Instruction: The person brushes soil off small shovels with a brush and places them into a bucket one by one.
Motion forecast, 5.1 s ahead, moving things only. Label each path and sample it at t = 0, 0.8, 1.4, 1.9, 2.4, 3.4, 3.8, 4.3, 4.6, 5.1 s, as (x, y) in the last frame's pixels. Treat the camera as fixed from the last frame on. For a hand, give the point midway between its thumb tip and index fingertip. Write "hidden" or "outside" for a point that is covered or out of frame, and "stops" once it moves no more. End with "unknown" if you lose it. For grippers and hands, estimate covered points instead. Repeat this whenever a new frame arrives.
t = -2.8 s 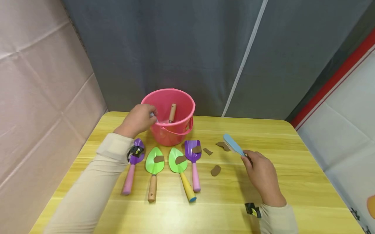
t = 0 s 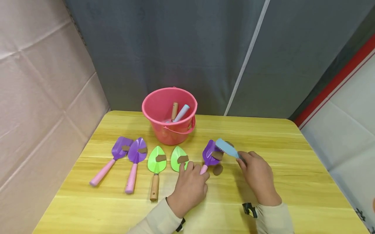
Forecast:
light blue brush: (229, 150) (227, 153) (229, 148) (227, 151) (226, 153) (224, 153) (223, 159) (221, 160) (227, 149) (224, 156)
purple square shovel with pink handle: (207, 164) (208, 167) (207, 166) (209, 168) (210, 170) (210, 170) (209, 169) (209, 168) (211, 172) (211, 173)
left hand: (204, 182) (206, 185) (205, 184) (207, 187) (207, 189) (207, 190) (206, 189) (206, 188) (208, 192) (208, 193)

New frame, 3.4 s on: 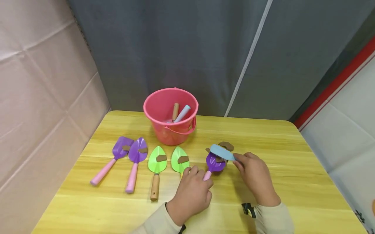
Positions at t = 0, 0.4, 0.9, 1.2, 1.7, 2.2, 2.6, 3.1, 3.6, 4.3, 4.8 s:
light blue brush: (224, 153) (223, 159) (221, 160) (227, 150) (224, 156) (222, 159) (239, 146) (240, 146) (233, 150) (238, 146) (240, 145)
right hand: (235, 160) (235, 162) (233, 165) (238, 158) (236, 162) (236, 162) (245, 156) (248, 155) (241, 159) (243, 157) (247, 157)

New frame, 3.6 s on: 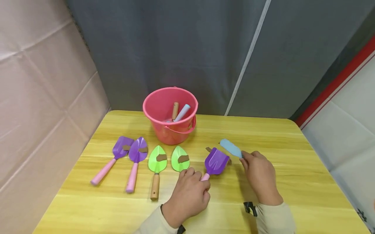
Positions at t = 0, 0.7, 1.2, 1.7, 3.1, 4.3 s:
light blue brush: (233, 149) (238, 145) (240, 145) (242, 145) (217, 157) (225, 152)
purple square shovel with pink handle: (209, 173) (206, 170) (206, 168) (203, 166) (210, 172) (211, 174)
left hand: (204, 193) (202, 189) (202, 187) (200, 184) (207, 189) (206, 191)
right hand: (241, 158) (243, 156) (247, 156) (251, 155) (229, 162) (234, 162)

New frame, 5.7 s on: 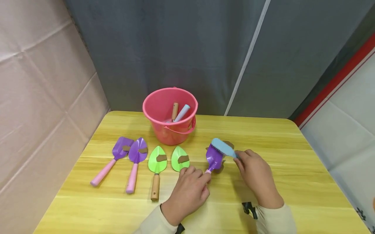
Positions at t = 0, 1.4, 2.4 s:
light blue brush: (226, 149) (222, 150) (238, 147)
purple square shovel with pink handle: (210, 169) (206, 165) (159, 115)
left hand: (206, 187) (202, 182) (151, 102)
right hand: (236, 159) (233, 160) (246, 158)

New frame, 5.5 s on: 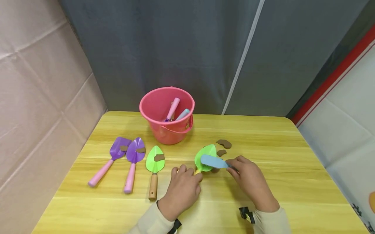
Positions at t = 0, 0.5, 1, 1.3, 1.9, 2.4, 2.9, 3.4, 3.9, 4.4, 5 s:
light blue brush: (216, 162) (223, 156) (221, 156) (219, 155) (219, 153) (221, 150) (219, 152) (237, 144) (216, 156) (218, 154) (231, 145)
right hand: (228, 167) (233, 163) (230, 163) (230, 162) (230, 161) (230, 159) (228, 161) (246, 155) (226, 164) (227, 163) (237, 156)

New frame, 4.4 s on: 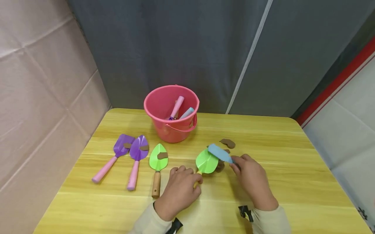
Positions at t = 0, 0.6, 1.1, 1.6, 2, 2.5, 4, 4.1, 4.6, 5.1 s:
light blue brush: (222, 154) (235, 145) (233, 146) (215, 158) (222, 155) (223, 154) (223, 151) (219, 155) stops
right hand: (231, 163) (242, 156) (240, 157) (225, 166) (231, 164) (232, 163) (233, 160) (230, 162) stops

